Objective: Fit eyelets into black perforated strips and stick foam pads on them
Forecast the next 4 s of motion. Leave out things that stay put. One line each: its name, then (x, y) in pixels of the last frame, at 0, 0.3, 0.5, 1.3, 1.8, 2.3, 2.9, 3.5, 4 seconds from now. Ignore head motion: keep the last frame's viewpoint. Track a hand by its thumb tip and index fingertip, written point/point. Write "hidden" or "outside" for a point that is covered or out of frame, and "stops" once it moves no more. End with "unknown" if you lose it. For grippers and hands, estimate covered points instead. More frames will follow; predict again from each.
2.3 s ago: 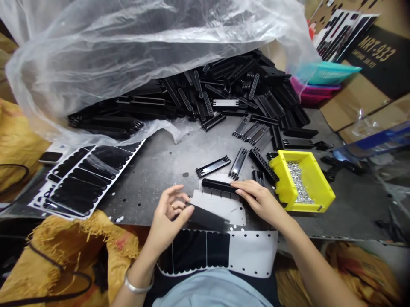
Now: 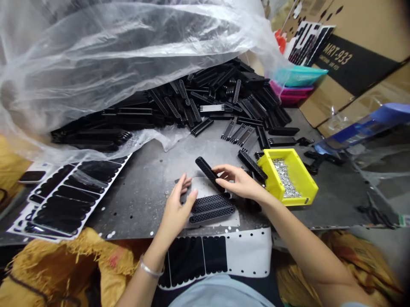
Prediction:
black perforated strip: (212, 216) (212, 216) (212, 216) (219, 229) (218, 218) (220, 217) (211, 219) (214, 218) (214, 218)
black perforated strip: (211, 208) (211, 208) (211, 208) (217, 210) (216, 209) (220, 209) (210, 211) (214, 209) (214, 209)
black perforated strip: (208, 200) (208, 200) (208, 200) (210, 204) (213, 202) (218, 201) (209, 204) (213, 202) (213, 202)
black perforated strip: (210, 174) (208, 173) (209, 193) (203, 198) (209, 195) (215, 194) (210, 195) stops
black perforated strip: (252, 165) (247, 156) (241, 158) (205, 190) (207, 189) (213, 188) (214, 187) (211, 187) (209, 188)
pinch of silver eyelets: hidden hidden hidden hidden (280, 167) (286, 170) (211, 197) (211, 202) (211, 202)
left hand: (198, 190)/(188, 173) (207, 176)/(211, 169) (207, 189)/(210, 194) (215, 241)/(216, 225) (214, 223)/(204, 189) (216, 222)/(200, 179) (219, 219)/(206, 186) (197, 200)/(200, 200) (186, 202)/(196, 192)
right hand: (215, 181)/(209, 172) (237, 166)/(230, 166) (245, 159)/(235, 155) (280, 183)/(272, 178) (279, 187)/(273, 183) (289, 173)/(284, 171) (213, 208)/(209, 200) (225, 187)/(224, 188) (230, 198)/(224, 186)

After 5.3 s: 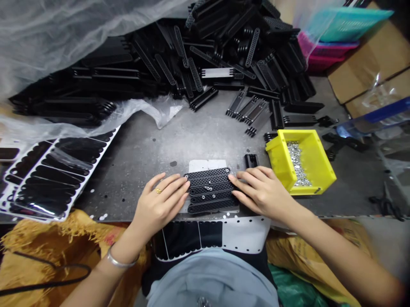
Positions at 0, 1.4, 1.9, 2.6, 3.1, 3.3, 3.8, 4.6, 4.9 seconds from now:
left hand: (183, 194)/(195, 187) (202, 194)/(209, 192) (190, 201)/(195, 196) (187, 199)/(195, 195) (184, 200)/(197, 193) (187, 200)/(199, 194) (186, 203)/(196, 195) (188, 205)/(196, 201) (192, 212)/(197, 203)
right hand: (235, 191)/(230, 178) (229, 189)/(230, 177) (214, 191)/(214, 191) (241, 197)/(233, 188) (228, 184)/(226, 184) (246, 195)/(242, 193) (243, 203)/(236, 197) (222, 201)/(221, 197) (233, 205)/(232, 203)

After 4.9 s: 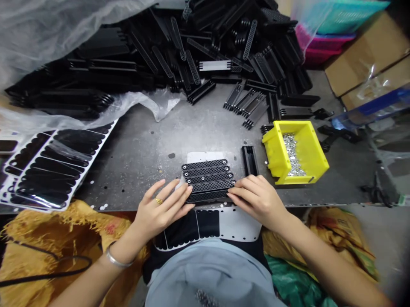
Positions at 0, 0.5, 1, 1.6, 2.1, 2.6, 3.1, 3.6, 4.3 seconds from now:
white backing sheet of foam pads: (209, 224) (209, 224) (209, 224) (199, 228) (205, 236) (209, 236) (217, 233) (213, 222) (199, 220)
pinch of silver eyelets: (203, 179) (203, 179) (201, 182) (192, 195) hidden hidden hidden hidden hidden
black foam pad: hidden hidden hidden hidden hidden hidden (220, 221) (244, 210) (201, 198)
left hand: (190, 201)/(195, 192) (191, 201)/(196, 194) (194, 201)/(193, 193) (164, 220)/(165, 219) (185, 242)/(185, 242) (195, 219)/(195, 219) (215, 225)/(218, 225) (222, 213)/(227, 209) (187, 197)/(187, 202)
right hand: (229, 193)/(228, 191) (238, 206)/(231, 196) (200, 183)/(200, 184) (198, 215)/(197, 204) (194, 214)/(196, 203) (195, 214)/(193, 204) (235, 225)/(223, 220) (264, 217)/(260, 206) (201, 207)/(198, 200)

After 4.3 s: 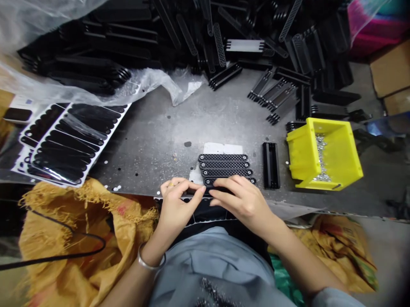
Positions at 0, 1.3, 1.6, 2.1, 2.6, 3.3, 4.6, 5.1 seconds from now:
white backing sheet of foam pads: (215, 213) (233, 213) (233, 215) (225, 212) (225, 212) (227, 216) (223, 212) (223, 212)
black foam pad: (215, 191) (226, 190) stops
black foam pad: hidden (234, 208) (283, 210) (212, 181) (224, 181) stops
black foam pad: hidden hidden hidden hidden hidden (224, 209) (209, 174) (222, 173)
left hand: (201, 188)/(200, 193) (222, 212)/(232, 211) (225, 215)/(235, 214) (200, 181)/(204, 183) (205, 180)/(202, 185) (214, 209)/(221, 209) (200, 172)/(199, 176) (202, 170)/(200, 177)
right hand: (217, 201)/(214, 193) (244, 208)/(240, 197) (295, 244)/(288, 228) (219, 188)/(214, 187) (250, 180)/(244, 179) (234, 212)/(225, 206) (215, 178)/(208, 176) (246, 174)/(241, 173)

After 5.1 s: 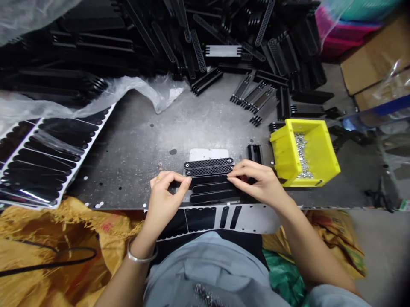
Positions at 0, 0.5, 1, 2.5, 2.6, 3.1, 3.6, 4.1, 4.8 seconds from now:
white backing sheet of foam pads: (213, 219) (214, 223) (216, 234) (208, 213) (208, 213) (218, 221) (208, 223) stops
black foam pad: hidden hidden (217, 221) (206, 172) (207, 171) (206, 172) (206, 172) (206, 172) (210, 171)
black foam pad: hidden hidden hidden hidden hidden (222, 259) (191, 166) (202, 164) (209, 163)
narrow black foam pad: hidden hidden hidden hidden hidden (240, 202) (238, 226) stops
narrow black foam pad: hidden hidden hidden hidden hidden (228, 209) (227, 224) stops
left hand: (189, 178)/(187, 186) (203, 223)/(206, 224) (207, 214)/(209, 222) (185, 170)/(184, 175) (183, 177)/(182, 181) (190, 214)/(192, 218) (180, 163)/(186, 162) (184, 162)/(186, 166) (205, 178)/(197, 153)
right hand: (232, 179)/(227, 179) (219, 226)/(210, 217) (226, 234)/(220, 223) (228, 170)/(223, 171) (233, 172)/(227, 169) (229, 291)/(227, 261) (197, 170)/(191, 169) (214, 166)/(209, 163) (253, 158)/(251, 143)

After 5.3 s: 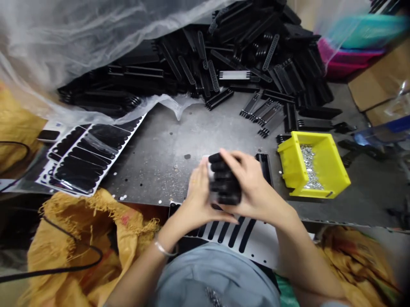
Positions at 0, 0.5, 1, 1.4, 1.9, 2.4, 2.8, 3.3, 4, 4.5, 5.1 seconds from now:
black perforated strip: (227, 199) (216, 191) (220, 195) stops
black perforated strip: (226, 188) (216, 183) stops
white backing sheet of foam pads: (218, 232) (218, 232) (227, 230) (229, 229) (218, 220) (218, 220) (218, 220) (218, 220) (224, 221) (216, 221) (216, 221)
narrow black foam pad: (247, 235) (247, 235) (247, 235) (238, 229) (223, 203) (206, 197) (207, 196) (218, 193) stops
narrow black foam pad: (235, 233) (235, 233) (235, 233) (227, 234) (227, 218) (227, 218) (227, 218) (227, 218) (229, 219) (204, 187) (214, 184)
left hand: (235, 219)/(209, 160) (219, 201)/(194, 162) (240, 228)/(246, 212) (234, 224)/(235, 228) (213, 205)/(214, 205) (197, 192)/(198, 198) (199, 193)/(199, 198) (199, 193)/(197, 200) (214, 216)/(225, 216) (191, 190)/(193, 188) (197, 183)/(195, 189)
right hand: (212, 202)/(215, 154) (232, 182)/(241, 155) (266, 225)/(265, 224) (250, 227)/(242, 215) (239, 207)/(233, 192) (207, 200)/(204, 199) (207, 202)/(205, 200) (238, 192)/(235, 193) (236, 217)/(230, 210) (210, 190)/(200, 181) (231, 185)/(226, 183)

